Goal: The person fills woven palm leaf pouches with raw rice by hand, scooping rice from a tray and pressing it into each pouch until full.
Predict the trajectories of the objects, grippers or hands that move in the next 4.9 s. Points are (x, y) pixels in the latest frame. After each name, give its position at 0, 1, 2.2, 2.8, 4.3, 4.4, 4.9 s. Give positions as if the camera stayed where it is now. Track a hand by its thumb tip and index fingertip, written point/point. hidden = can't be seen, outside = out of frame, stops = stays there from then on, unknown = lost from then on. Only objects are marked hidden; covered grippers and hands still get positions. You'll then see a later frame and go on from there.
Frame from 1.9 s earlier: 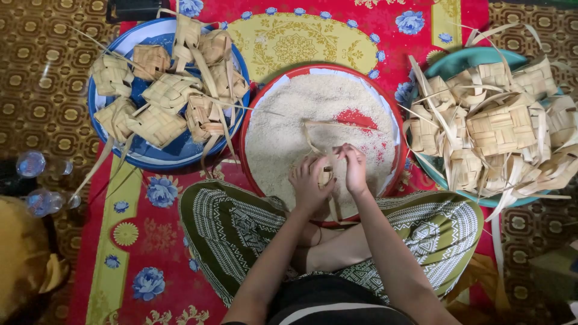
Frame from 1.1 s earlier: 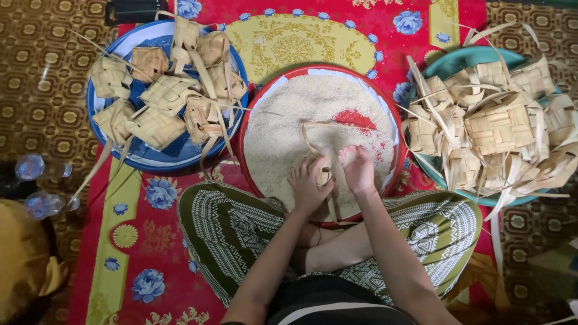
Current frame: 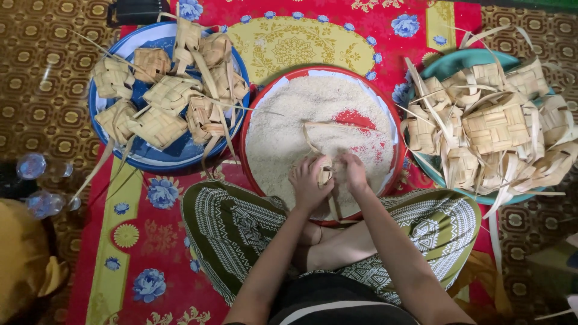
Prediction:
woven palm leaf pouch: (314, 175) (322, 175) (322, 175) (332, 160) (316, 168) stops
left hand: (334, 180)/(325, 155) (364, 191)/(373, 176) (383, 198)/(390, 186) (346, 162)/(340, 144) (337, 174)/(327, 151) stops
right hand: (343, 157)/(339, 157) (377, 148)/(379, 141) (392, 152)/(395, 152) (358, 146)/(356, 145) (354, 142)/(341, 147) (339, 147)/(330, 153) (353, 144)/(345, 145)

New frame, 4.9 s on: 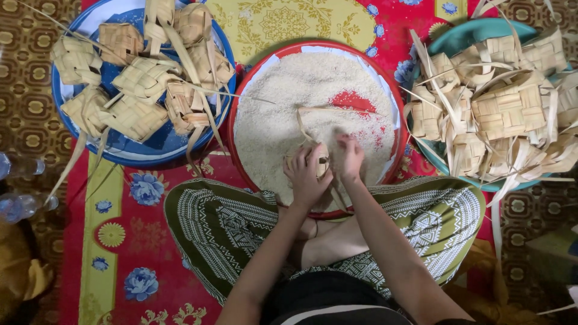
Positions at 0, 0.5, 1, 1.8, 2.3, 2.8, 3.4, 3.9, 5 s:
right hand: (348, 137)/(340, 138) (350, 132)/(335, 139) (363, 131)/(353, 135) (338, 142)/(325, 146) (347, 139)/(340, 141) (353, 136)/(340, 137) (342, 155)/(341, 153) (346, 138)/(334, 140) (364, 146)/(355, 148)

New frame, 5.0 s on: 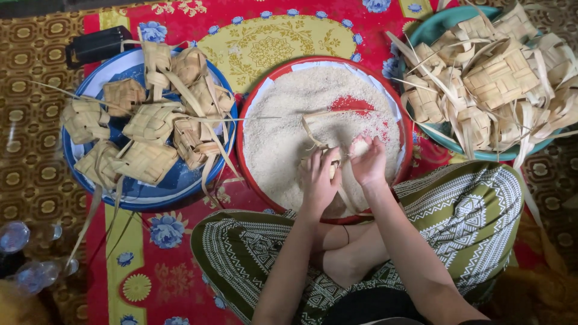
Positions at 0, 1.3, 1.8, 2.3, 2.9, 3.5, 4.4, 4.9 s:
right hand: (377, 137)/(369, 140) (367, 131)/(353, 133) (354, 133)/(346, 134) (375, 136)/(365, 135) (348, 139)/(340, 143) (370, 131)/(359, 133) (353, 136)/(347, 137) (350, 135)/(336, 140)

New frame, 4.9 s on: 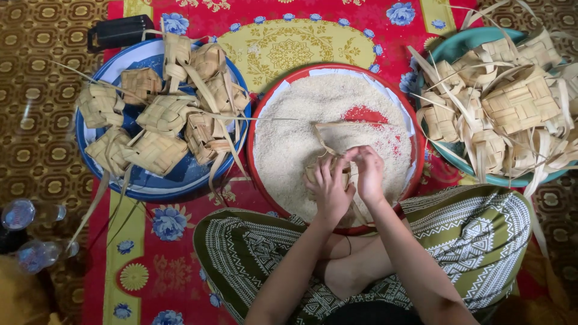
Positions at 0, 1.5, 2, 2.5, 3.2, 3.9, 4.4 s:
right hand: (365, 148)/(350, 152) (358, 150)/(345, 154) (365, 150)/(356, 149) (382, 145)/(369, 146) (374, 149)/(366, 149) (361, 149)/(348, 151) (394, 129)/(382, 132)

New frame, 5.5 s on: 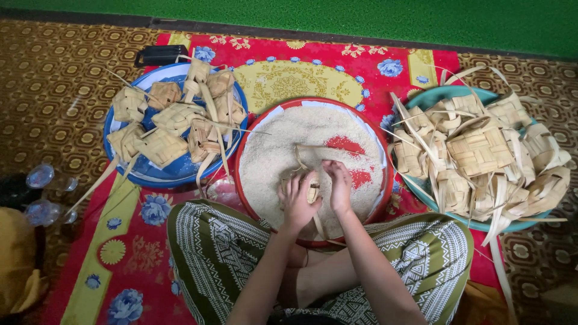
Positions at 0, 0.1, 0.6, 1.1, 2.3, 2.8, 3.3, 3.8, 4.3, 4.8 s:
right hand: (335, 164)/(327, 162) (345, 162)/(339, 161) (325, 172)/(322, 170) (328, 165)/(323, 162) (333, 156)/(329, 157) (330, 161)/(329, 162) (329, 163)/(325, 161) (310, 166)/(306, 161) (348, 163)/(345, 162) (336, 169)/(331, 169)

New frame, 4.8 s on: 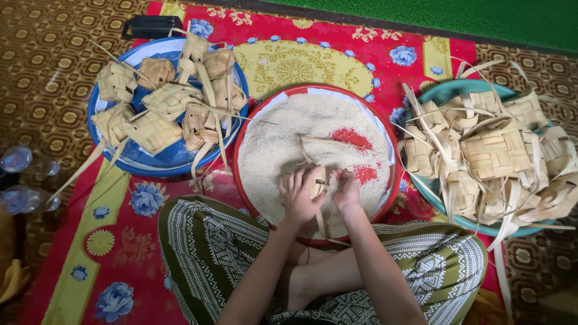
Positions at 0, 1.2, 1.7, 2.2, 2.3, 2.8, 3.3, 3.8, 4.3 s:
right hand: (346, 168)/(341, 169) (348, 169)/(348, 168) (354, 158)/(350, 157) (330, 163)/(325, 161) (343, 160)/(339, 158) (330, 167)/(328, 165) (341, 160)/(332, 156) (346, 157)/(344, 156) (332, 167)/(328, 164)

